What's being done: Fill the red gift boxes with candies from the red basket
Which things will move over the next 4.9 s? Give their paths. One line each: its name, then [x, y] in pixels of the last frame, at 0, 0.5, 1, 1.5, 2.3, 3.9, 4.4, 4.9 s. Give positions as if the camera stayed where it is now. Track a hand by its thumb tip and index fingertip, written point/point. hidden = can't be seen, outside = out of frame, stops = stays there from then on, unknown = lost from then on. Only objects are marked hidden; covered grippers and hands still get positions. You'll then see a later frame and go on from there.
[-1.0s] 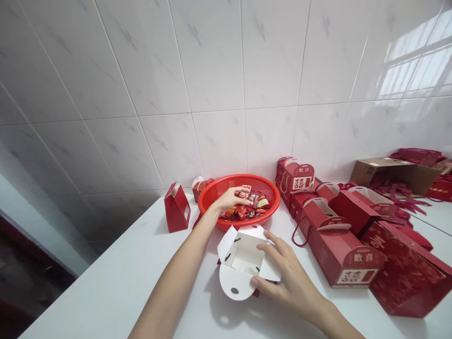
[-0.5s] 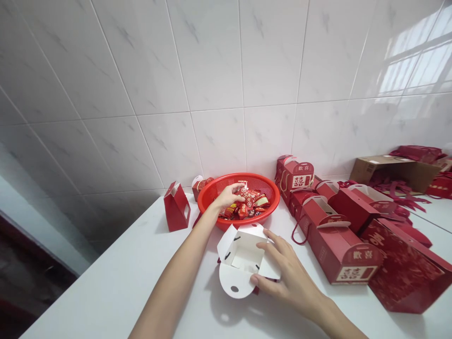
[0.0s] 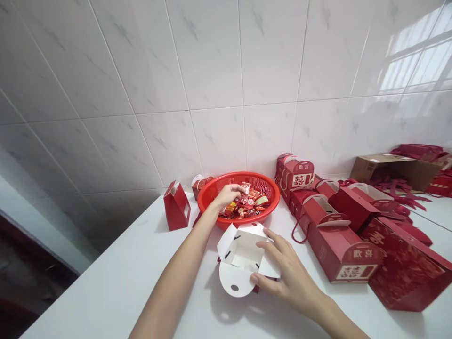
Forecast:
bunch of red and white wrapped candies: hidden hidden hidden [239, 199] [246, 245] [247, 258] stops
left hand: [240, 198]/[246, 193] [248, 224]/[258, 217] [252, 211]/[256, 204] [252, 200]/[241, 203] [251, 227]/[261, 230] [226, 219]/[235, 216] [226, 220]/[230, 219] [226, 220]/[234, 215]
right hand: [251, 276]/[254, 249] [251, 276]/[254, 249] [252, 276]/[255, 250] [251, 275]/[254, 250] [252, 274]/[254, 239] stops

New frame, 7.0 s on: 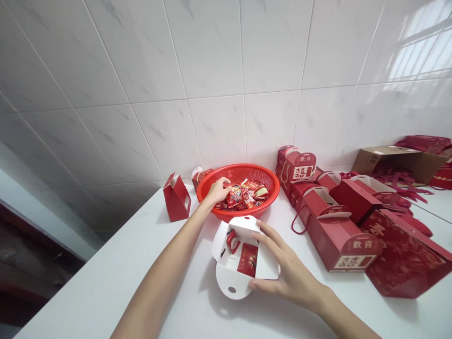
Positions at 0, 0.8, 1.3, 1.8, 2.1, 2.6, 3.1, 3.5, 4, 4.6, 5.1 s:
red gift box with rounded flaps and white interior: [242, 256] [241, 259] [241, 258] [242, 256] [240, 256] [241, 255] [240, 254] [241, 253] [247, 248] stops
orange-red candy packet: hidden hidden hidden [227, 184] [244, 224] [244, 265] [244, 265] [244, 265] [244, 265] [244, 265] hidden
small red wrapped candy: hidden hidden hidden hidden hidden hidden hidden [243, 193] [239, 193] [258, 215] [253, 260]
left hand: [229, 188]/[231, 184] [225, 204]/[228, 203] [230, 207]/[228, 203] [239, 188]/[237, 183] [245, 221]/[254, 210] [236, 213]/[244, 207] [240, 210]/[241, 211] [243, 191]/[239, 194] [250, 185]/[238, 192] [258, 219]/[264, 210] [236, 226]/[241, 220]
right hand: [250, 283]/[247, 233] [250, 289]/[247, 238] [251, 286]/[247, 239] [251, 284]/[248, 236] [251, 281]/[249, 233] [251, 282]/[250, 233] [250, 282]/[249, 233] [250, 279]/[251, 233] [255, 270]/[256, 229] [257, 268]/[258, 224] [258, 270]/[260, 224]

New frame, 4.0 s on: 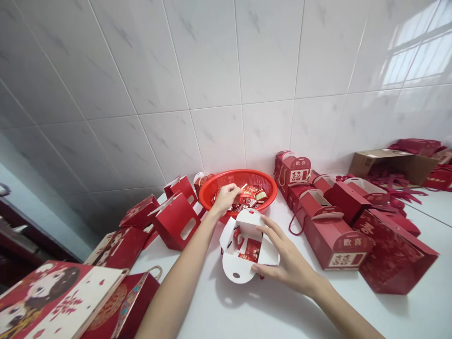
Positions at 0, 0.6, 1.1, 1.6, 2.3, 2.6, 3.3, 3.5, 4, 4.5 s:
red gift box with rounded flaps and white interior: [246, 247] [248, 248] [248, 247] [252, 247] [253, 250] [254, 244] [257, 247] [263, 255] [280, 269] [281, 272]
small red wrapped candy: [237, 196] [253, 214] [249, 254] [249, 254] [249, 254] [249, 254] [249, 254] [249, 254] [249, 254] hidden
left hand: [248, 189]/[237, 195] [254, 219]/[261, 211] [235, 227]/[240, 221] [232, 233]/[242, 235] [236, 252]/[249, 243] [234, 243]/[245, 233] [244, 250]/[248, 236] [249, 257]/[251, 239] [267, 275]/[259, 229] [281, 290]/[270, 235]
right hand: [252, 267]/[253, 229] [254, 266]/[256, 224] [256, 268]/[257, 224] [260, 261]/[258, 221] [260, 262]/[256, 228] [263, 251]/[262, 225] [272, 249]/[269, 235] [284, 257]/[279, 241] [299, 272]/[296, 250] [290, 289]/[284, 266]

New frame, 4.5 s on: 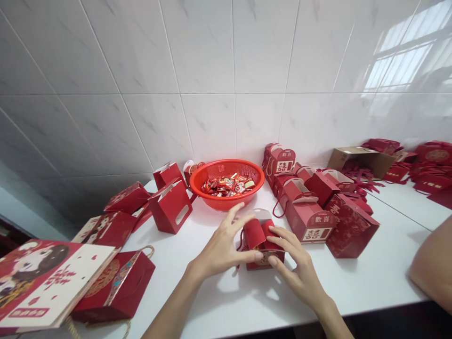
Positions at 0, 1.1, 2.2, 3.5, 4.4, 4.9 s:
red gift box with rounded flaps and white interior: [263, 244] [258, 226] [283, 171] [289, 175] stops
red tapered gift box with oval window: [171, 206] [171, 206] [171, 206] [190, 208] [242, 235] [242, 235]
left hand: [262, 256]/[255, 215] [243, 222]/[242, 206] [246, 233]/[252, 234] [175, 194]/[178, 190] [234, 197]/[238, 195] unknown
right hand: [270, 255]/[266, 239] [256, 225]/[263, 201] [278, 170]/[292, 163] [224, 217]/[219, 204] [254, 217]/[250, 208] [256, 219]/[250, 210]

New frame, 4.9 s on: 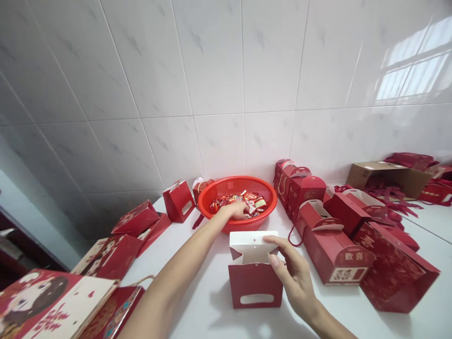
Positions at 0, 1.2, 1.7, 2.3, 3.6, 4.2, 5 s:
bunch of dark red patterned candy packets: hidden [228, 201] [231, 203] [254, 230] hidden hidden hidden

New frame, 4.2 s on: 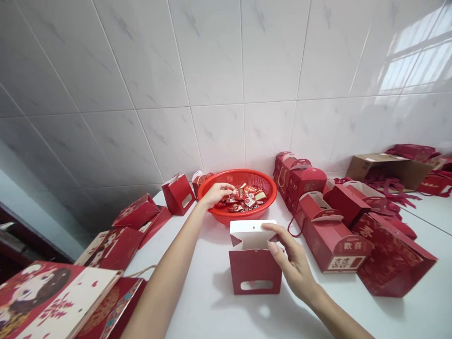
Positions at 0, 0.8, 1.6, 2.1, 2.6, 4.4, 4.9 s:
red tapered gift box with oval window: [255, 260] [255, 259] [256, 265] [257, 260] [256, 262] [381, 166] [355, 184]
bright red candy packet: hidden [230, 195] [261, 247] hidden hidden hidden hidden
left hand: [233, 193]/[235, 191] [234, 192]/[235, 188] [264, 232]/[283, 228] [247, 256]/[257, 219] [237, 243]/[235, 241] [246, 208]/[243, 210] [245, 213]/[244, 214]
right hand: [271, 242]/[262, 228] [271, 243]/[262, 228] [269, 244]/[263, 225] [272, 240]/[265, 225] [267, 240]/[263, 237] [411, 142]/[403, 146] [352, 175]/[357, 174]

